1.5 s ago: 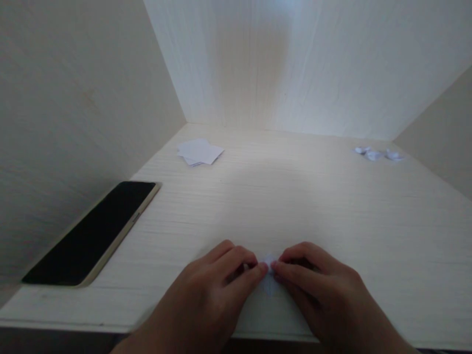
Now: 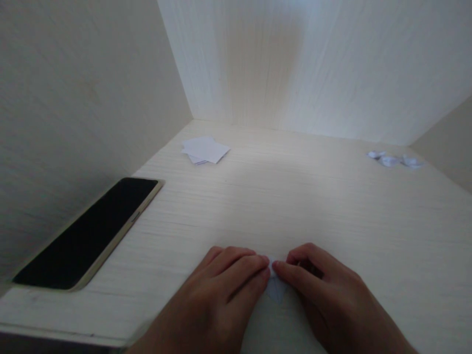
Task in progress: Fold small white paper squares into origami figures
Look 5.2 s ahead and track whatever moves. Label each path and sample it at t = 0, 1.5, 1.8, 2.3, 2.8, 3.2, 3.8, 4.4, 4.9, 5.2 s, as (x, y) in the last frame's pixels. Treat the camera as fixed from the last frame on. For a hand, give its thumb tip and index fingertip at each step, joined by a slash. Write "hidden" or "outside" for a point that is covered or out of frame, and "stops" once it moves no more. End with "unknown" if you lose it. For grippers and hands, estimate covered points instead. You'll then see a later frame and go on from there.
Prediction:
small folded white origami paper: (274, 281) (270, 271) (270, 272) (268, 270) (268, 275) (269, 270) (268, 274) stops
left hand: (252, 290)/(277, 277) (264, 267)/(276, 269) (265, 267)/(274, 271) (262, 268)/(274, 272) (264, 268)/(274, 281) (258, 279)/(273, 280) (261, 285)/(275, 274) (257, 329)/(270, 273) (254, 332)/(269, 276) (250, 332)/(268, 279)
right hand: (294, 276)/(277, 280) (286, 264)/(275, 271) (287, 264)/(273, 272) (286, 275)/(272, 273) (284, 288)/(269, 274) (286, 286)/(268, 271) (290, 286)/(273, 270) (292, 290)/(274, 284) (302, 282)/(283, 271) (294, 283)/(272, 269)

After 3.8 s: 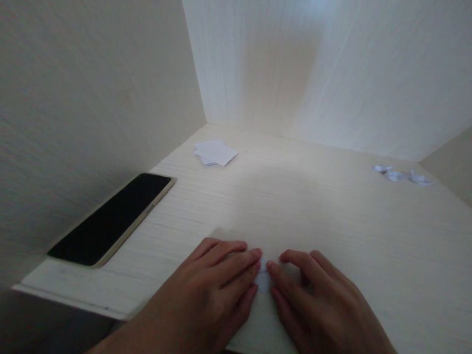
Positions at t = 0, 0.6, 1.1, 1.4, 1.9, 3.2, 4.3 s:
small folded white origami paper: (264, 274) (265, 277) (265, 276) (265, 276) (258, 274) (287, 272) hidden
left hand: (256, 283)/(271, 275) (249, 324)/(265, 273) (246, 328)/(264, 276) (243, 326)/(264, 278) (218, 304)/(247, 277) (318, 266)/(292, 254) unknown
right hand: (284, 288)/(269, 271) (286, 292)/(269, 284) (295, 285)/(278, 273) (288, 286)/(268, 270) (288, 291)/(270, 272) (378, 324)/(343, 292) unknown

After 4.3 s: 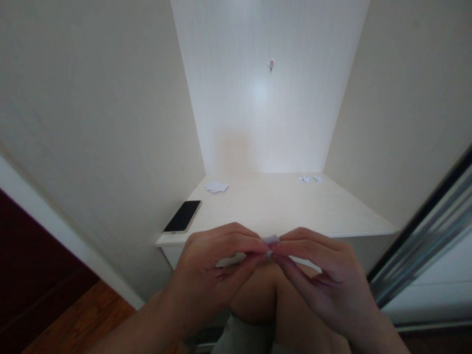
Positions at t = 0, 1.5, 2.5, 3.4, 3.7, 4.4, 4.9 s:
small folded white origami paper: (270, 245) (276, 210) (279, 203) (276, 202) (278, 203) (278, 205) (281, 208)
left hand: (263, 260)/(274, 255) (268, 220)/(274, 207) (280, 204)/(277, 204) (276, 204)/(272, 203) (276, 203)/(271, 201) (277, 206)/(274, 207) (279, 207)/(278, 210)
right hand: (281, 260)/(265, 254) (278, 214)/(278, 204) (281, 203)/(282, 207) (282, 203)/(281, 209) (285, 202)/(283, 209) (282, 205)/(283, 213) (285, 207)/(287, 213)

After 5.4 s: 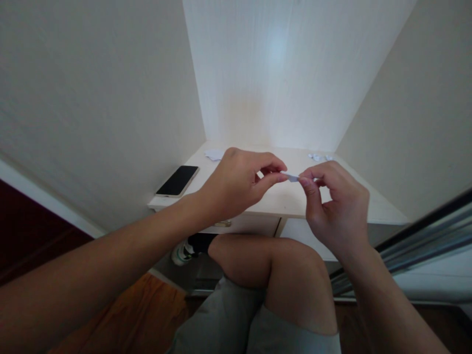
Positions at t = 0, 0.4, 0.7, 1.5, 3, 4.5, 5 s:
small folded white origami paper: (293, 178) (297, 181) (298, 184) (287, 186) (279, 147) (277, 172) (277, 171)
left hand: (287, 178)/(287, 177) (292, 184)/(296, 182) (293, 187)/(296, 187) (283, 184)/(284, 190) (281, 141)/(282, 145) (285, 168)/(281, 170) (281, 170)/(280, 168)
right hand: (303, 180)/(301, 186) (311, 184)/(305, 187) (310, 189)/(305, 190) (290, 188)/(285, 195) (281, 163)/(279, 167) (279, 171)/(281, 172) (278, 170)/(279, 171)

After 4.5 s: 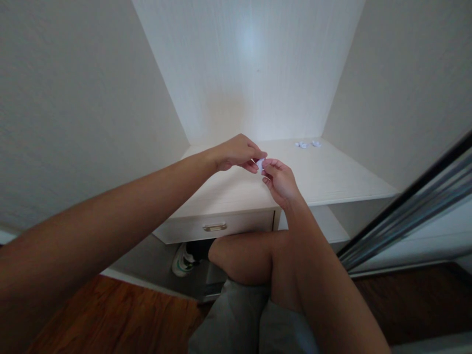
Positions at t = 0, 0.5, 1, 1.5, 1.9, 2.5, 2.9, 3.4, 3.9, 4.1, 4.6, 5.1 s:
left hand: (268, 160)/(265, 163) (264, 163)/(263, 161) (261, 161)/(264, 158) (267, 164)/(268, 158) (265, 164)/(263, 160) (265, 167)/(260, 167) (257, 169)/(254, 168) (257, 171)/(256, 170) (258, 167)/(258, 167) (258, 168)/(258, 170) (259, 169)/(260, 169) (260, 168)/(259, 165)

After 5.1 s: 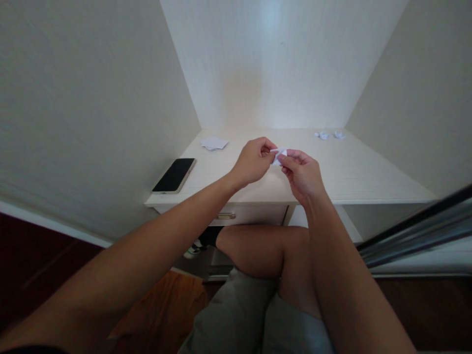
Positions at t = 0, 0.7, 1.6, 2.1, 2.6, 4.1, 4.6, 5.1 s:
small folded white origami paper: (279, 156) (277, 165) (275, 164) (270, 165) (268, 172) (260, 161) stops
left hand: (279, 157)/(278, 155) (278, 169)/(278, 163) (273, 170)/(274, 163) (265, 169)/(267, 160) (265, 169)/(265, 164) (262, 165)/(256, 156) (262, 162)/(251, 159) (260, 164)/(252, 165)
right hand: (278, 157)/(284, 155) (280, 162)/(281, 166) (280, 157)/(281, 160) (276, 163)/(279, 160) (273, 166)/(278, 169) (264, 165)/(269, 155) (263, 164)/(268, 158) (263, 166)/(268, 163)

